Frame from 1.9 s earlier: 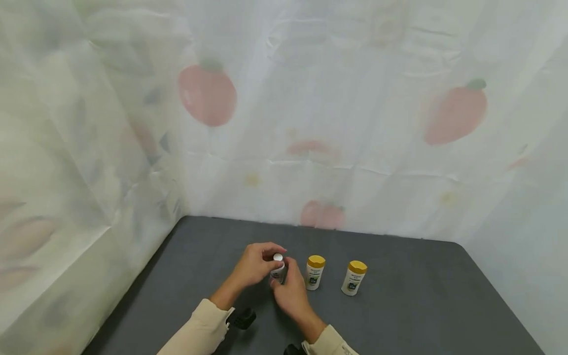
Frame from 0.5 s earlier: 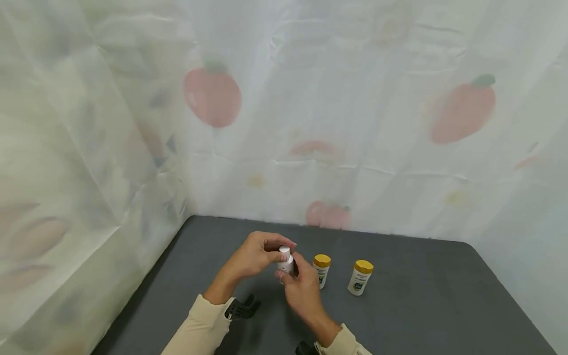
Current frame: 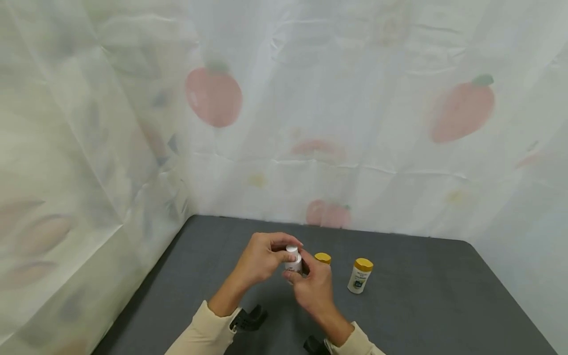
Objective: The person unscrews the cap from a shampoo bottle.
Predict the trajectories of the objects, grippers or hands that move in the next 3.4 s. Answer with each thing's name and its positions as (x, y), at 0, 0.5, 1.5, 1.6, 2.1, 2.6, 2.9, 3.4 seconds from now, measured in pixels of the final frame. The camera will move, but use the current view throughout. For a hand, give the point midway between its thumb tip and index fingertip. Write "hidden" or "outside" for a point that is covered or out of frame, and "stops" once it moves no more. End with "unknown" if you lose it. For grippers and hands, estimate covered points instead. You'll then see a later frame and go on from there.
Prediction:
small white bottle: (294, 263) (299, 260) (304, 266) (304, 271) (307, 266) (310, 271) stops
small white screw cap: (292, 249) (297, 246) (301, 248) (297, 252) (308, 248) (307, 252) stops
left hand: (293, 253) (297, 246) (311, 252) (314, 254) (306, 250) (314, 255) (309, 252) (312, 255)
right hand: (278, 263) (282, 262) (290, 267) (290, 271) (294, 263) (294, 267) stops

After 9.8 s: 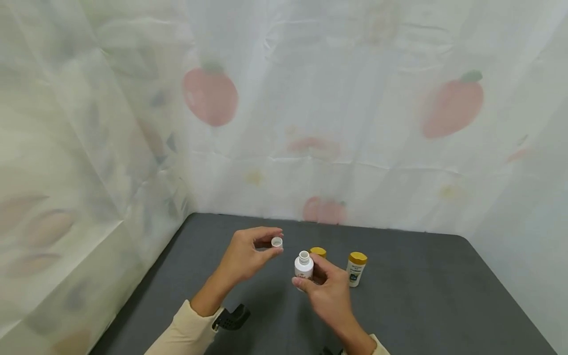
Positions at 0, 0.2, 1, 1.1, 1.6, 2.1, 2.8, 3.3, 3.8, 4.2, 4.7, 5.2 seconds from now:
small white bottle: (304, 268) (301, 267) (294, 264) (294, 263) (291, 261) (290, 258) (286, 258) (284, 257) stops
small white screw cap: (277, 243) (274, 246) (270, 253) (270, 253) (268, 253) (268, 253) (267, 253) (265, 252) (265, 253) (264, 254) (263, 256) (263, 259)
left hand: (277, 244) (274, 247) (269, 253) (269, 253) (267, 254) (267, 253) (265, 252) (263, 252) (262, 253) (261, 255) (260, 256) (260, 259)
right hand: (289, 269) (289, 266) (282, 265) (283, 264) (279, 263) (278, 260) (275, 261) (273, 260) (273, 262) stops

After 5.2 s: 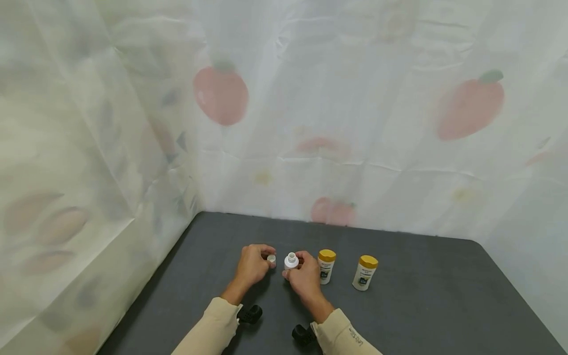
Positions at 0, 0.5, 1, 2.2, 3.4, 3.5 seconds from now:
left hand: (268, 260) (270, 261) (269, 263) (269, 266) (279, 257) (283, 256)
right hand: (282, 267) (282, 269) (282, 270) (282, 270) (294, 262) (298, 263)

